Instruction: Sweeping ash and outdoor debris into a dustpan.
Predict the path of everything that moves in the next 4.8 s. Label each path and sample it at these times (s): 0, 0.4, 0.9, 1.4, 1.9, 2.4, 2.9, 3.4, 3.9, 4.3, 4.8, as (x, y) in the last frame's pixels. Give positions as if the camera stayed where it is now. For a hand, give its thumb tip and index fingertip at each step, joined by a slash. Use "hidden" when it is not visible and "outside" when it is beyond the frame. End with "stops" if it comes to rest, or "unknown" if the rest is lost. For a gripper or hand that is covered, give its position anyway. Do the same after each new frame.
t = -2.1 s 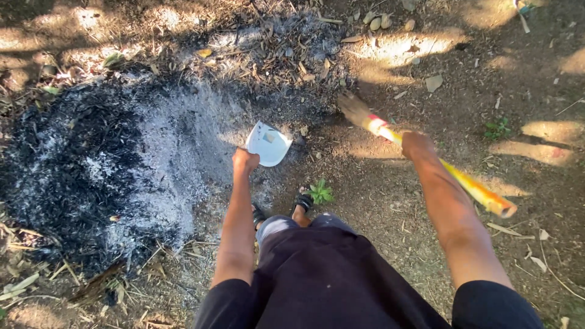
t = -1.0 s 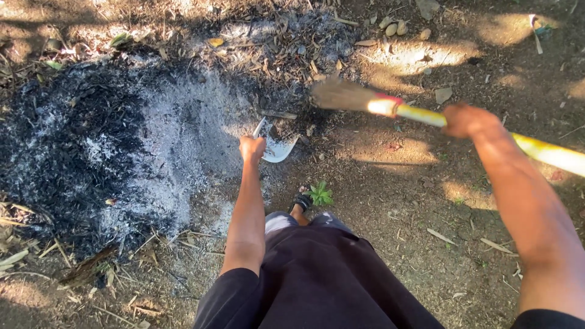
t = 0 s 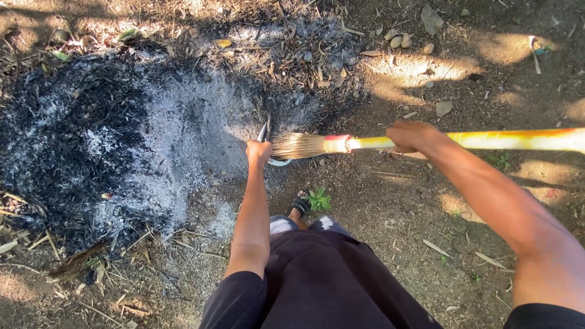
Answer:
stick broom with yellow handle: (416, 142) (418, 94) (377, 131) (431, 130) (435, 151) (421, 166) (446, 158) (427, 185) (412, 159) (428, 143) (409, 165)
left hand: (266, 145)/(264, 150) (268, 149)/(266, 152) (270, 149)/(268, 151) (271, 149)/(267, 151) (272, 150)/(267, 151) (277, 145)/(271, 150) (273, 150)/(270, 151) (259, 152)/(256, 151) (262, 153)/(259, 154) (264, 158)/(263, 159) (266, 152)/(262, 154)
right hand: (398, 149)/(396, 147) (394, 102)/(393, 101) (357, 135)/(356, 132) (419, 137)/(417, 133) (421, 149)/(420, 144) (400, 166)/(400, 164) (435, 164)/(433, 164) (409, 185)/(408, 182) (392, 162)/(393, 160) (412, 148)/(409, 142) (390, 167)/(389, 164)

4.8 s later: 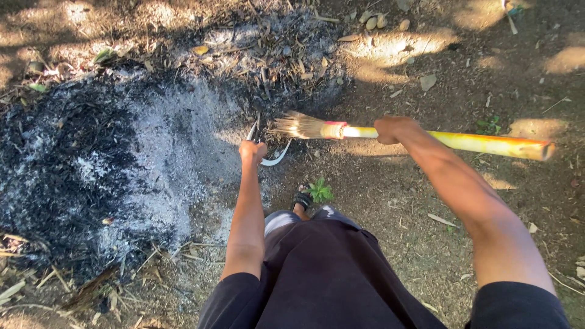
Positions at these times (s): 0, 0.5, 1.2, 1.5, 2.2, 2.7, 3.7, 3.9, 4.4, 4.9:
stick broom with yellow handle: (404, 135) (422, 104) (394, 126) (424, 88) (416, 84) (392, 42) (417, 88) (416, 98) (415, 90) (377, 114)
right hand: (385, 140)/(384, 138) (403, 113)/(401, 110) (379, 132)/(372, 131) (404, 98)/(404, 94) (395, 93)/(399, 91) (370, 52)/(365, 46) (397, 97)/(396, 95) (398, 100)/(395, 99) (401, 100)/(399, 98) (350, 116)/(353, 115)

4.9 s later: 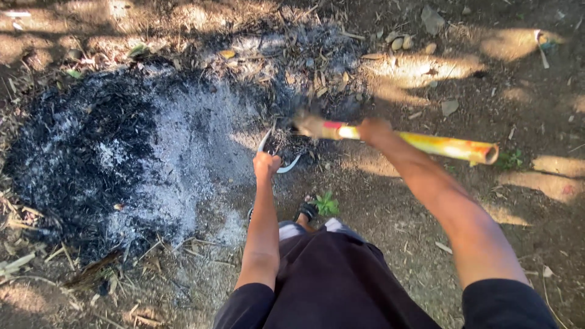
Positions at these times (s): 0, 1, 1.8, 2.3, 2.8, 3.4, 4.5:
white long-handled dustpan: (279, 152) (282, 148) (266, 167) (287, 242) (347, 322) outside outside
stick broom with yellow handle: (388, 137) (353, 173) (336, 236) outside outside outside outside
left hand: (273, 160)/(267, 161) (281, 147)/(274, 150) (255, 188)/(253, 188) (268, 247)/(265, 246) (326, 316)/(321, 316) outside outside
right hand: (361, 136)/(365, 135) (333, 161)/(338, 158) (318, 216)/(320, 214) outside outside outside outside

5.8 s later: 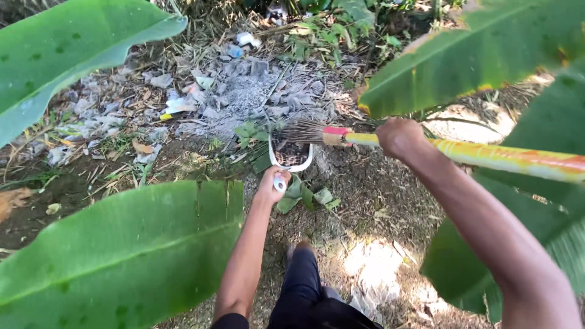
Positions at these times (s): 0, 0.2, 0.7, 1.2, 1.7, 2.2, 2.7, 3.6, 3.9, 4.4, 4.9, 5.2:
white long-handled dustpan: (291, 152) (273, 126) (245, 60) (233, 24) (230, 26) (300, 61) (328, 128) outside outside outside outside outside
stick broom with yellow handle: (416, 146) (389, 109) (339, 93) (304, 101) (318, 102) (336, 150) (350, 278) outside outside outside outside outside
left hand: (280, 167)/(278, 170) (268, 142)/(266, 143) (266, 80)/(262, 81) (261, 87)/(250, 83) (264, 90)/(260, 90) (311, 113)/(305, 119) (348, 167)/(346, 167) outside outside outside outside outside
right hand: (389, 145)/(393, 143) (362, 111)/(366, 110) (334, 95)/(334, 91) (314, 111)/(314, 118) (323, 115)/(325, 117) (332, 160)/(339, 160) (340, 277)/(340, 278) outside outside outside outside outside

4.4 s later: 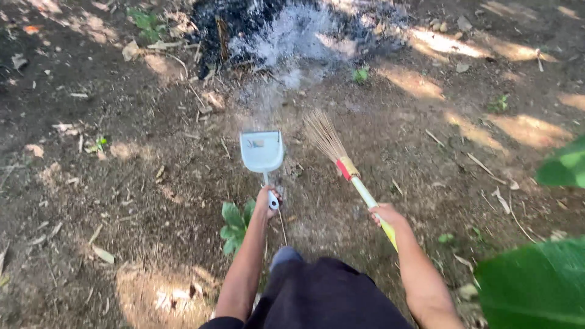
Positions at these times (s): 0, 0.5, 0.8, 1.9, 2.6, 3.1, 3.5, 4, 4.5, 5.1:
white long-handled dustpan: (261, 151) (259, 118) (254, 77) (300, 28) (305, 21) outside outside (314, 16) (326, 3) outside
stick broom with yellow handle: (360, 188) (333, 133) (323, 98) (331, 46) (334, 19) (335, 4) (335, 16) (360, 7) (377, 17) outside
left hand: (272, 184)/(271, 187) (265, 128)/(266, 130) (262, 93)/(264, 95) (305, 39)/(307, 44) (308, 21)/(307, 23) unknown
right hand: (369, 208)/(368, 209) (340, 145)/(341, 146) (333, 113)/(332, 115) (328, 43)/(327, 44) (333, 13)/(331, 20) outside/(330, 4) (337, 11)/(333, 15) (359, 3)/(357, 6) (374, 16)/(374, 18) outside

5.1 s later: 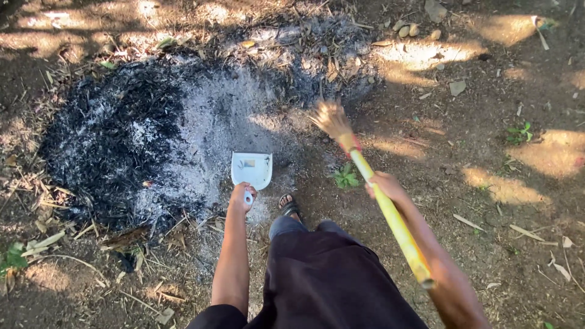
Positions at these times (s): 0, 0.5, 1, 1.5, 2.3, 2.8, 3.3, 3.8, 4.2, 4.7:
white long-handled dustpan: (251, 170) (221, 158) (221, 141) (225, 151) (274, 133) (289, 130) (295, 128) (305, 125) (306, 118) (307, 110)
stick broom with yellow handle: (372, 181) (409, 112) (354, 77) (381, 45) (422, 43) (435, 51) (436, 42) (423, 119) (414, 139) (425, 125)
left hand: (249, 182)/(247, 182) (230, 172)/(231, 173) (231, 166)/(230, 169) (232, 168)/(231, 169) (261, 154)/(261, 156) (281, 152)/(281, 153) (294, 151)/(294, 152) (303, 140)/(304, 143) (300, 132)/(301, 134) (311, 121)/(311, 125)
right hand: (367, 180)/(367, 178) (408, 120)/(417, 118) (345, 91)/(347, 89) (369, 61)/(378, 57) (416, 54)/(421, 48) (425, 68)/(422, 65) (440, 48)/(447, 45) (417, 122)/(420, 127) (402, 140)/(406, 144) (412, 126)/(412, 130)

